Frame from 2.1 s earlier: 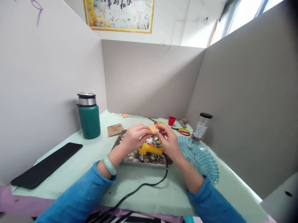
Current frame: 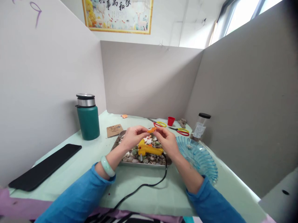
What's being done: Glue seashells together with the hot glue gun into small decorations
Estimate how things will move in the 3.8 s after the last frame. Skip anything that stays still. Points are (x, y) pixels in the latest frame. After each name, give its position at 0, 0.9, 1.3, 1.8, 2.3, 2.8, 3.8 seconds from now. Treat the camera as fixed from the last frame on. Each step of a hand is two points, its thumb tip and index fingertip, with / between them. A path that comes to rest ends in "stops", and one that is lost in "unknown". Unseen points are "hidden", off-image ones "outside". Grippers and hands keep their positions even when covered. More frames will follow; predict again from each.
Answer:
orange shell decoration: (152, 130) (166, 127) (184, 139) (185, 144) stops
yellow hot glue gun: (148, 150) (148, 150) (148, 150) (148, 150) (148, 150) (148, 150) (148, 114)
left hand: (150, 134)/(150, 133) (149, 134)/(152, 130) (147, 133)/(150, 131) (146, 133)/(150, 132) (147, 134)/(150, 133) (138, 123)/(138, 127) (139, 120)/(139, 121)
right hand: (155, 132)/(154, 129) (166, 127)/(165, 125) (182, 139)/(186, 141) (190, 149)/(193, 148) (194, 142)/(196, 145) (153, 158)/(153, 148) (145, 123)/(146, 120)

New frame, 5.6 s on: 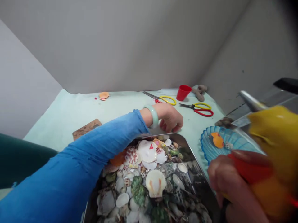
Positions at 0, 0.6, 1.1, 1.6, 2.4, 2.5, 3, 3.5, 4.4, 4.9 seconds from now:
yellow hot glue gun: hidden (245, 165) (220, 156) (208, 147) (201, 151) (199, 149) (197, 149) (197, 147) (162, 186) (162, 186)
cream scallop shell: (156, 183) (156, 183) (156, 183) (156, 183) (142, 173) (149, 176) hidden hidden (139, 206) (139, 206)
left hand: (168, 132)/(174, 135) (142, 153)/(152, 145) (148, 128)/(139, 133) (167, 179)/(166, 164) (152, 165)/(144, 158) (153, 168)/(148, 161) (168, 192)/(173, 187) (162, 178)/(163, 176) (147, 169)/(143, 154) (147, 168)/(144, 161)

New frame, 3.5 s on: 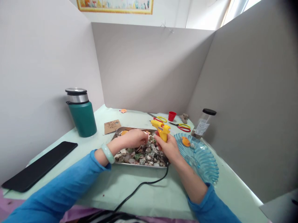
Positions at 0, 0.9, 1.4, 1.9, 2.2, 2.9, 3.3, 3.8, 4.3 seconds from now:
yellow hot glue gun: (162, 129) (144, 150) stops
left hand: (145, 143)/(146, 144) (138, 128)/(138, 126) (139, 128)/(138, 127) (139, 129)/(139, 128) (139, 130)/(138, 129) (146, 133)/(149, 129) (144, 132)/(146, 129) (127, 137)/(132, 133) (130, 140)/(132, 140)
right hand: (156, 135)/(156, 133) (153, 144)/(150, 143) (153, 142)/(153, 144) (154, 145)/(152, 143) (151, 144)/(155, 145) (149, 133)/(147, 130) (151, 131)/(148, 130) (152, 131)/(150, 132) (153, 137)/(152, 138)

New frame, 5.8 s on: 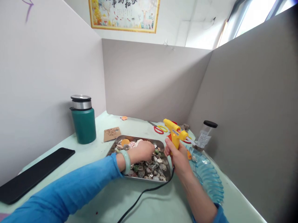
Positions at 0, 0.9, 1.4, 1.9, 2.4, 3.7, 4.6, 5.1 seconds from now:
yellow hot glue gun: (175, 132) (167, 133) (156, 134) (159, 135) (161, 135) (161, 136) (161, 136) (156, 141)
cream scallop shell: hidden (137, 155) (137, 155) (139, 154) (144, 147) (145, 147) (144, 145) (134, 133)
left hand: (150, 161)/(150, 154) (132, 141)/(133, 142) (143, 143)/(142, 146) (136, 157)/(133, 154) (146, 146)/(143, 149) (146, 146)/(147, 145) (144, 141)/(145, 144) (133, 131)/(135, 131)
right hand: (167, 139)/(170, 148) (158, 138)/(158, 143) (146, 143)/(148, 139) (149, 143)/(151, 138) (151, 141)/(154, 136) (152, 142)/(152, 137) (152, 142)/(153, 137) (150, 148)/(148, 145)

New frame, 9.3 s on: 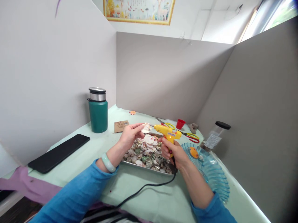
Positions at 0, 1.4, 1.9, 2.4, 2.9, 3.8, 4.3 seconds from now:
yellow hot glue gun: (169, 134) (166, 134) (162, 137) stops
right hand: (163, 139)/(159, 141) (160, 140)/(160, 144) (157, 142)/(156, 142) stops

